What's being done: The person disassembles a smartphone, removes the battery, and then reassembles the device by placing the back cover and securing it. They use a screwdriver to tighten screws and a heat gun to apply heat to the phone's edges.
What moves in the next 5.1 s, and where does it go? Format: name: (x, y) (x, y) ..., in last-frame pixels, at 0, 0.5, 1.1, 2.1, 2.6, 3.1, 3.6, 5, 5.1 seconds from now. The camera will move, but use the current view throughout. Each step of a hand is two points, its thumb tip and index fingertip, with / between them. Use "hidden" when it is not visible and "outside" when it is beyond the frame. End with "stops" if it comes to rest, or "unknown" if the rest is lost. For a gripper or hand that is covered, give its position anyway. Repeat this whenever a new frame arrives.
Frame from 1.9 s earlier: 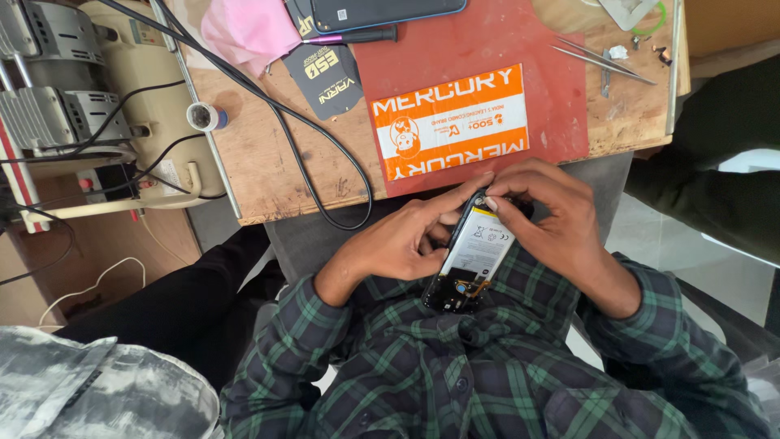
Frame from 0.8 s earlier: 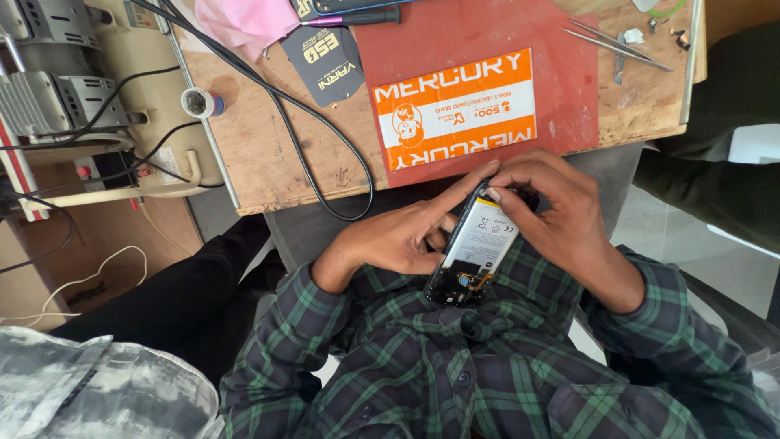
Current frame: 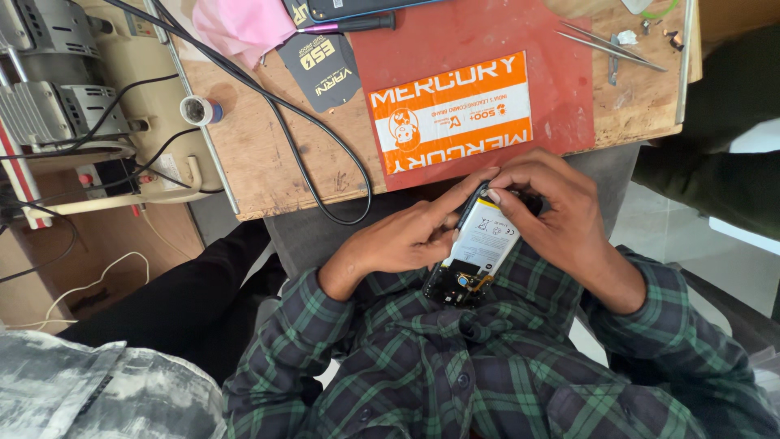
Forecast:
left hand: (450, 244)/(482, 163) (461, 215)/(481, 174) (461, 210)/(480, 178) (467, 205)/(476, 185) (467, 209)/(476, 186) (467, 202)/(478, 187) (467, 213)/(480, 188) (477, 230)/(483, 201) (478, 230)/(484, 201)
right hand: (495, 192)/(502, 182) (495, 195)/(497, 182) (487, 203)/(491, 187) (481, 211)/(483, 201) (482, 213)/(482, 201) (485, 210)/(482, 200) (500, 208)/(498, 185) (500, 223)/(499, 196) (500, 224)/(499, 197)

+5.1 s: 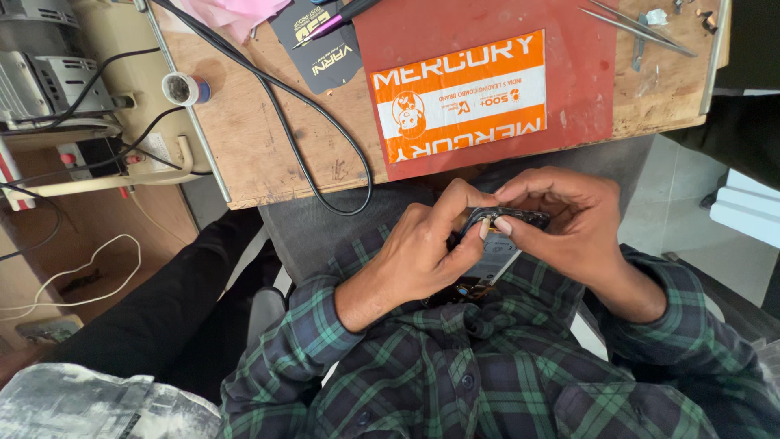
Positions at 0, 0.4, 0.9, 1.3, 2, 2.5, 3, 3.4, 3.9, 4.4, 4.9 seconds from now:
opened smartphone with exposed battery: (487, 254) (490, 254) (488, 252) (487, 252) (488, 249) (484, 248) (490, 251) (500, 233) (459, 115) (443, 116) (458, 116)
left hand: (481, 228)/(489, 197) (482, 231)/(488, 200) (477, 226)/(480, 198) (475, 223)/(480, 195) (475, 223)/(483, 195) (468, 210)/(483, 191) (470, 227)/(486, 195) (498, 257)/(485, 182) (424, 159)/(427, 80) (421, 171)/(412, 72) (373, 78)/(355, 8)
right hand: (504, 220)/(504, 192) (501, 221)/(505, 193) (508, 225)/(500, 189) (503, 220)/(498, 187) (499, 215)/(498, 190) (505, 215)/(497, 176) (498, 219)/(490, 180) (526, 200)/(527, 141) (527, 92)/(536, 55) outside (466, 32)/outside

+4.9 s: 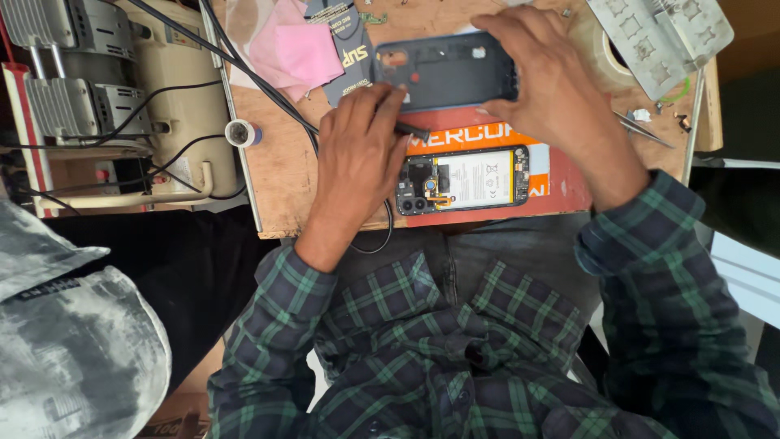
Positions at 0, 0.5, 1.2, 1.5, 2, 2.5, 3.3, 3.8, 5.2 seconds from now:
dark blue phone back cover: (445, 71) (454, 82) (472, 76) stops
small black speaker cover plate: (451, 59) (451, 70) (569, 156) (562, 182) (543, 177) (535, 172) (534, 174) (540, 172) (529, 168)
left hand: (405, 144)/(399, 91) (419, 153)/(417, 122) (507, 179)/(503, 170) (496, 233)/(508, 187) (491, 232)/(504, 187) (492, 240)/(523, 193) (488, 226)/(523, 190) (489, 228)/(526, 189) (486, 235)/(522, 192)
right hand: (484, 116)/(481, 23) (471, 80)/(476, 66) (568, 148)/(562, 138) (548, 173)/(555, 146) (527, 173)/(533, 152) (522, 168)/(533, 148) (530, 161)/(525, 149) (535, 182)/(532, 166) (533, 190)/(531, 152)

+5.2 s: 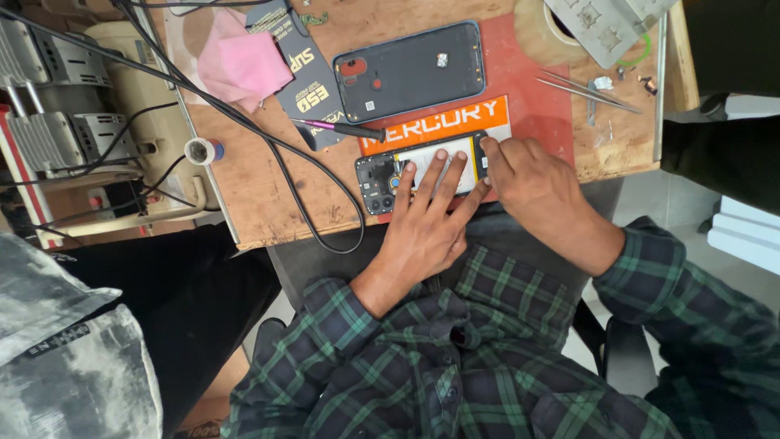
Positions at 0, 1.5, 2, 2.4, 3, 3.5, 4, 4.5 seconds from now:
black and purple screwdriver: (346, 129) (346, 129) (346, 129) (346, 129) (346, 129) (349, 139) (352, 149) (584, 89)
small silver magnet: (441, 60) (442, 57) (438, 68) (439, 69) (410, 73) (379, 69) (370, 75) (370, 75)
left hand: (457, 229)/(484, 182) (416, 170)/(412, 133) (429, 89)/(430, 48) (428, 76)/(430, 71) (408, 70)/(406, 64) (363, 106)/(378, 80) (369, 152)/(367, 136) (429, 74)/(422, 61)
right hand: (498, 178)/(489, 141) (444, 78)/(442, 48) (442, 58)/(441, 50) (446, 63)/(438, 53) (459, 52)/(443, 45) (471, 55)/(460, 42) (471, 96)/(456, 79) (564, 103)/(575, 87)

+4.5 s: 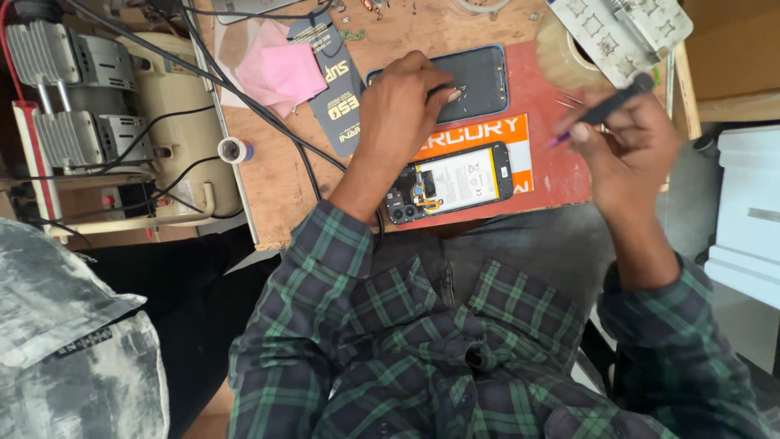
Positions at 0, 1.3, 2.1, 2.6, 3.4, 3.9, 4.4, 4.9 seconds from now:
black and purple screwdriver: (602, 110) (585, 153) (570, 154) (533, 154) (511, 149) (519, 145) (513, 145) (510, 144)
tiny screw: (457, 94) (497, 171) (500, 174) hidden hidden hidden hidden hidden
left hand: (455, 91)/(448, 79) (489, 175)/(483, 169) (494, 178)/(487, 172) (466, 177)/(494, 153) (448, 151)/(473, 129) (454, 107)/(451, 101) (461, 128)/(457, 124) (468, 179)/(459, 179)
right hand: (579, 124)/(590, 110) (541, 165)/(626, 124) (530, 165)/(597, 127) (527, 157)/(541, 133) (498, 166)/(512, 129) (503, 150)/(524, 118) (495, 155)/(522, 119) (501, 156)/(512, 122)

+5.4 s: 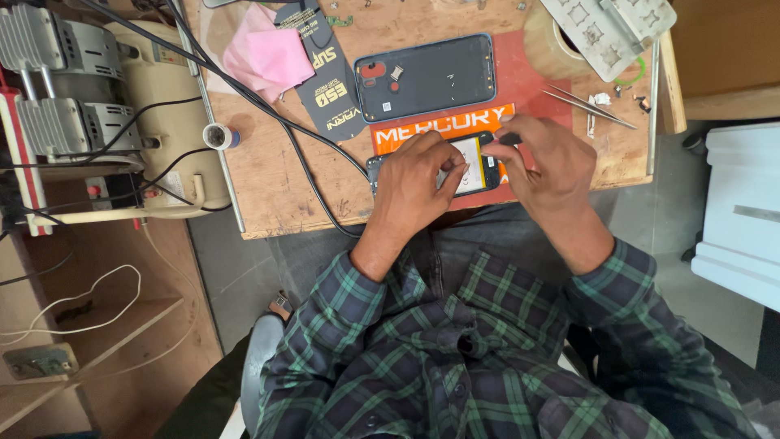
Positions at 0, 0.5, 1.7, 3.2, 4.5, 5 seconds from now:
opened smartphone with exposed battery: (434, 168) (436, 171) (433, 175) (433, 174) (452, 170) (452, 170)
black and purple screwdriver: (507, 139) (497, 152) (540, 138) (526, 131) (512, 121) (519, 120)
tiny screw: (467, 166) (466, 167) (484, 160) hidden hidden hidden
left hand: (461, 167)/(453, 167) (464, 168)/(454, 167) (484, 168)/(474, 160) (459, 162)/(487, 136) (452, 96)/(445, 97) (446, 146)/(446, 136)
right hand: (489, 140)/(510, 116) (514, 152)/(498, 138) (524, 148)/(575, 97) (529, 131)/(539, 95) (501, 139)/(511, 102) (493, 122)/(527, 81)

